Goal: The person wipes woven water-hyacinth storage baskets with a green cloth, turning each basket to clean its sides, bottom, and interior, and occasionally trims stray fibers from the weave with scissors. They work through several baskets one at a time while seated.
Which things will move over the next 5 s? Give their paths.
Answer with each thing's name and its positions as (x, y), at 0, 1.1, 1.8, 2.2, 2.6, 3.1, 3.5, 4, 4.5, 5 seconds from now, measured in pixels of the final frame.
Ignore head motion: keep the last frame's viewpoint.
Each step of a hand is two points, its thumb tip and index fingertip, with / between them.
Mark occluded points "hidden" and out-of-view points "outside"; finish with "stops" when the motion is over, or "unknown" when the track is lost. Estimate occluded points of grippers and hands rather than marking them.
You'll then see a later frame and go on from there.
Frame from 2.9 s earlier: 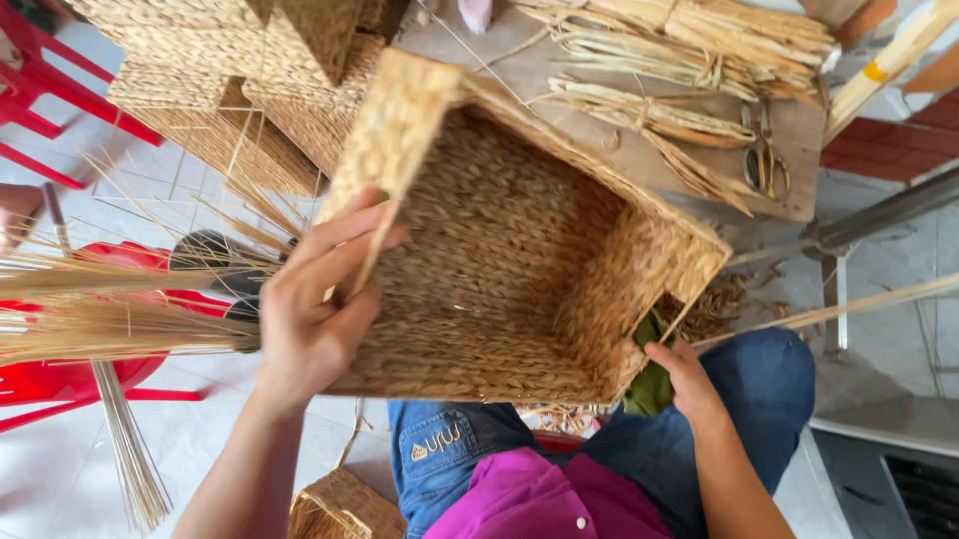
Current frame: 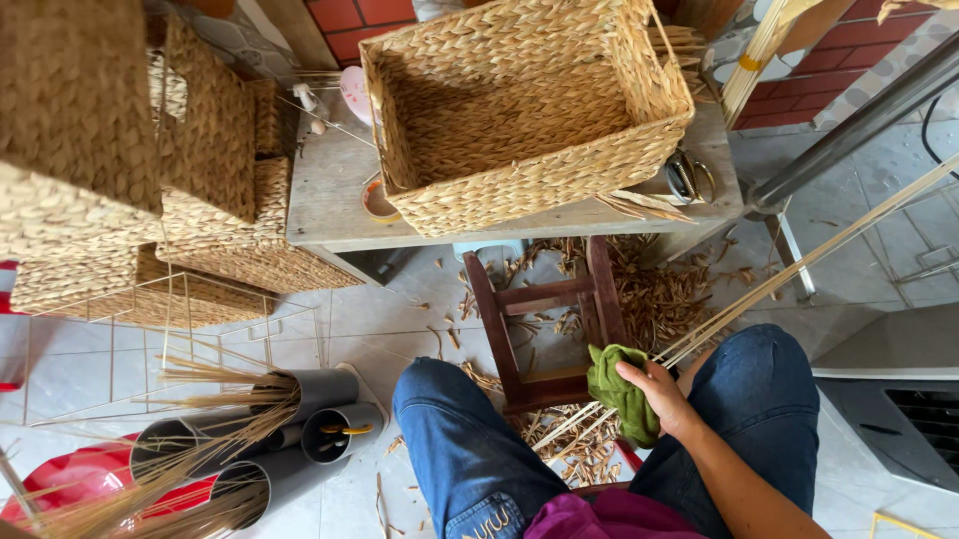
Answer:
woven rectangular basket with handle slots: hidden (476, 383) (641, 480) (682, 479) (653, 486) (664, 457) (647, 476) (674, 446) (658, 448) outside
green cloth: (622, 392) (767, 462) outside (586, 514) (749, 479) (556, 529) (763, 486) (584, 520) (827, 448) (893, 517)
right hand: (616, 360)/(602, 356) (766, 452)/(723, 424) outside outside (742, 498)/(772, 485) outside (721, 503)/(737, 489) outside (856, 449)/(841, 410) outside/(924, 532)

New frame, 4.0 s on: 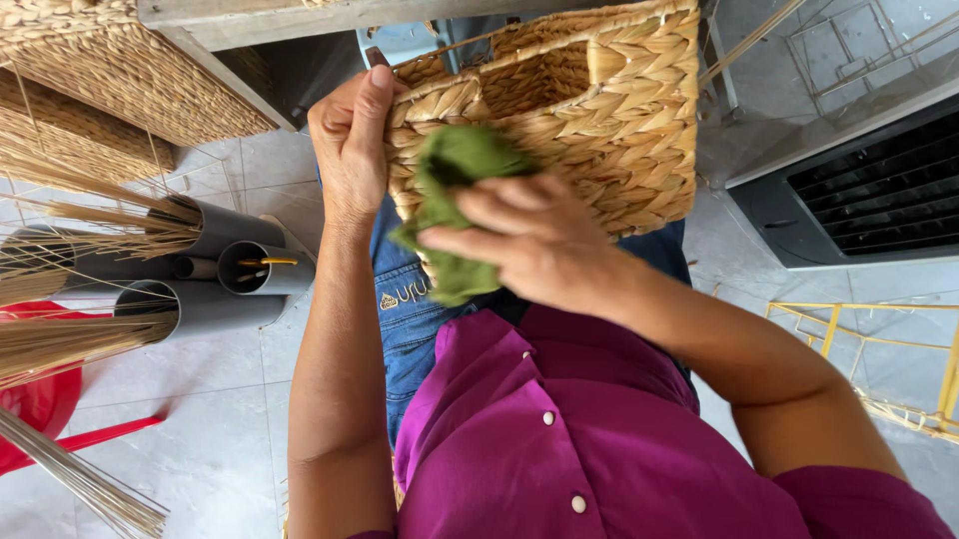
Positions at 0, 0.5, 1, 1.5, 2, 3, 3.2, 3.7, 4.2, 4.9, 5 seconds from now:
woven rectangular basket with handle slots: (551, 132) (545, 158) (580, 177) (584, 155) (528, 140) (534, 132) (541, 120) (534, 148) (495, 169) (377, 104) (411, 93)
green cloth: (462, 207) (717, 170) (761, 201) (822, 243) (744, 154) (574, 170) (456, 226) (697, 153) (739, 182) (727, 124) (722, 146)
left hand: (378, 70)/(402, 106) (409, 110)/(402, 159) (522, 474)/(513, 415) (476, 292)/(471, 285) (362, 37)/(365, 97) (370, 44)/(384, 97) (362, 46)/(377, 99) (404, 35)/(404, 63) (467, 35)/(454, 62) (297, 74)/(314, 102) (322, 81)/(337, 108)
right hand: (470, 246)/(428, 235) (740, 158)/(734, 131) (805, 208)/(765, 140) (861, 217)/(812, 172) (757, 160)/(755, 135) (512, 246)/(496, 186) (418, 290)/(372, 267) (683, 154)/(705, 108) (770, 153)/(778, 120) (758, 50)/outside (744, 73)/(698, 29)

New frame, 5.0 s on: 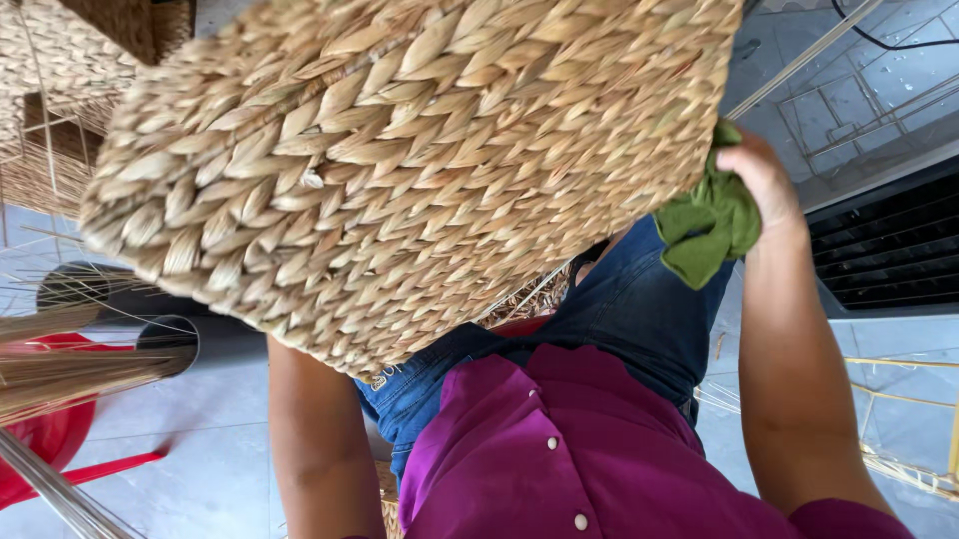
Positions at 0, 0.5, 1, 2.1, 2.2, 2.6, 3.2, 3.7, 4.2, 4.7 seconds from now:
woven rectangular basket with handle slots: (427, 165) (499, 195) (484, 208) (493, 204) (499, 204) (508, 211) (502, 245) (500, 256) (499, 265) (500, 269)
green cloth: (707, 217) (719, 288) (720, 287) (722, 278) (723, 280) (722, 284) (722, 299) (712, 308) (708, 314) (705, 316)
left hand: (350, 154)/(360, 176) (383, 184)/(394, 201) (385, 190)/(398, 203) (370, 187)/(390, 193) (369, 188)/(390, 193) (363, 191)/(386, 194) (356, 222)/(381, 219) (353, 239)/(381, 231) stops
right hand: (724, 157)/(682, 116) (737, 239)/(701, 206) (741, 240)/(700, 204) (746, 234)/(707, 198) (745, 233)/(708, 201) (749, 236)/(712, 207) (745, 251)/(709, 222) (734, 261)/(701, 238) (732, 268)/(696, 241) (730, 273)/(693, 245)

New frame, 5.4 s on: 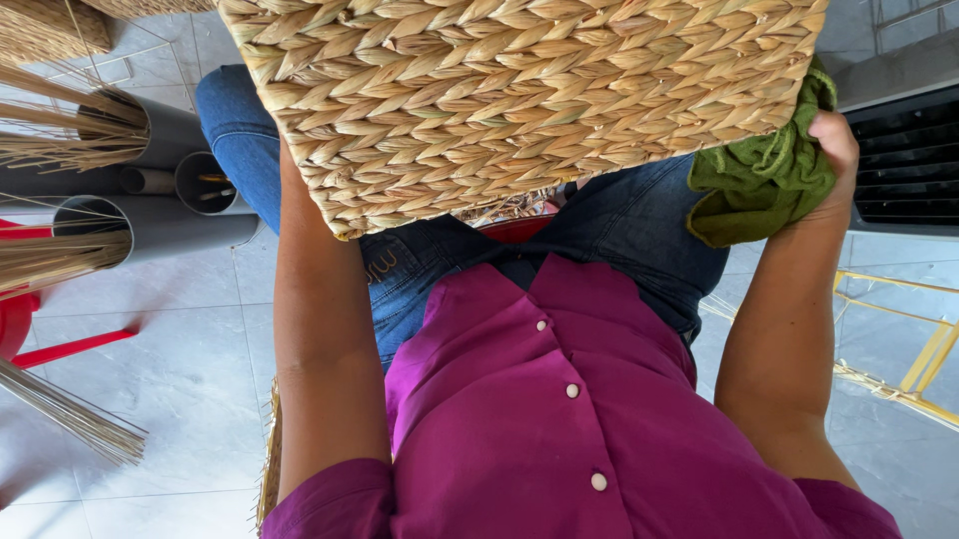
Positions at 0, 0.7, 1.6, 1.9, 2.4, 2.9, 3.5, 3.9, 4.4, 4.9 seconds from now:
woven rectangular basket with handle slots: (520, 90) (531, 53) (586, 16) (589, 16) (580, 9) (583, 26) (560, 46) (561, 41) (562, 49) (549, 55)
green cloth: (766, 177) (721, 51) outside outside outside (518, 38) (735, 78) (636, 75) (512, 156) (647, 86)
left hand: (286, 23)/(342, 1) outside outside outside outside outside outside outside outside outside
right hand: (816, 115)/(774, 75) (666, 81)/outside outside outside outside (469, 89)/(444, 79) (722, 105)/(712, 67) (580, 140)/(569, 117) (500, 216)/(485, 194) (592, 149)/(582, 123)

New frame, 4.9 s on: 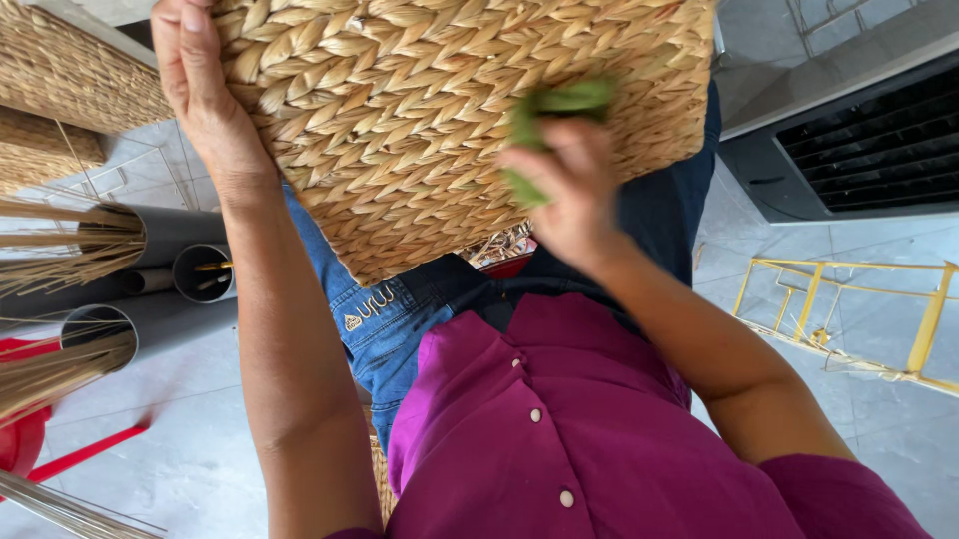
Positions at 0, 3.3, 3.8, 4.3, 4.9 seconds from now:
woven rectangular basket with handle slots: (472, 117) (490, 111) (495, 75) (487, 85) (495, 83)
green cloth: (551, 127) (614, 81) (453, 160) (625, 24) (437, 80)
left hand: (188, 21)/(217, 16) (228, 25)/(250, 28) (221, 13)/outside (223, 9)/outside (202, 20)/outside
right hand: (523, 180)/(506, 162) (614, 108)/(606, 57) (438, 194)/(399, 182) (634, 37)/outside (409, 109)/(368, 78)

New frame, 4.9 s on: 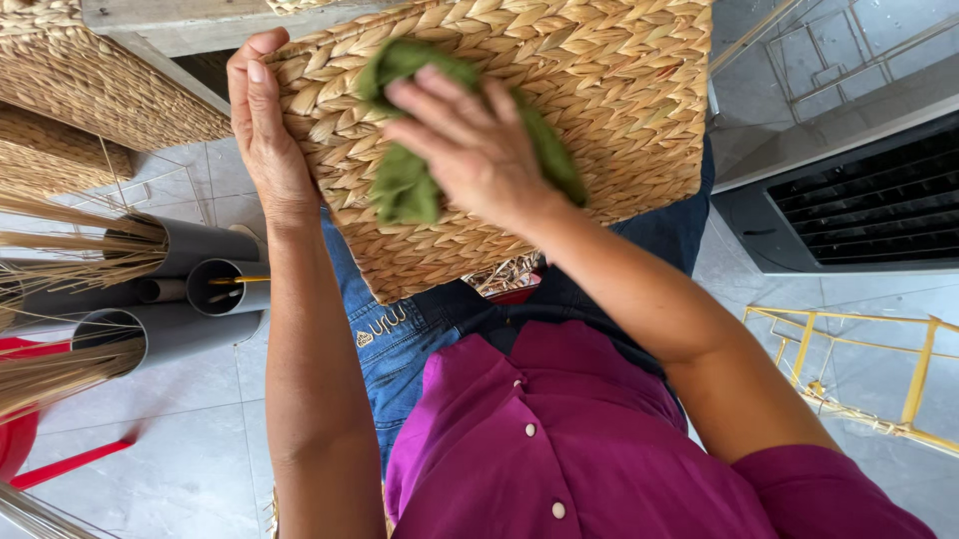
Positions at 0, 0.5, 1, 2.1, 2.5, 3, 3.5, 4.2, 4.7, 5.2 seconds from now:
green cloth: (450, 132) (621, 86) (431, 185) (412, 195) (470, 208) (576, 132) (479, 208) (412, 234) (583, 191) (446, 204)
left hand: (250, 73)/(273, 42) (247, 75)/(283, 41) (251, 86)/(272, 53) (239, 90)/(256, 58) (252, 90)/(269, 57) (258, 88)/(272, 56) (247, 89)/(260, 59) (234, 90)/(253, 59) (252, 89)/(265, 57) (241, 84)/(270, 50)
right hand: (422, 155)/(389, 127) (646, 54)/outside (387, 238)/(356, 220) (406, 248)/(394, 245) (463, 232)/(457, 221) (557, 172)/(551, 149) (468, 226)/(459, 214) (411, 278)/(400, 274) (596, 184)/(583, 170) (431, 239)/(418, 234)

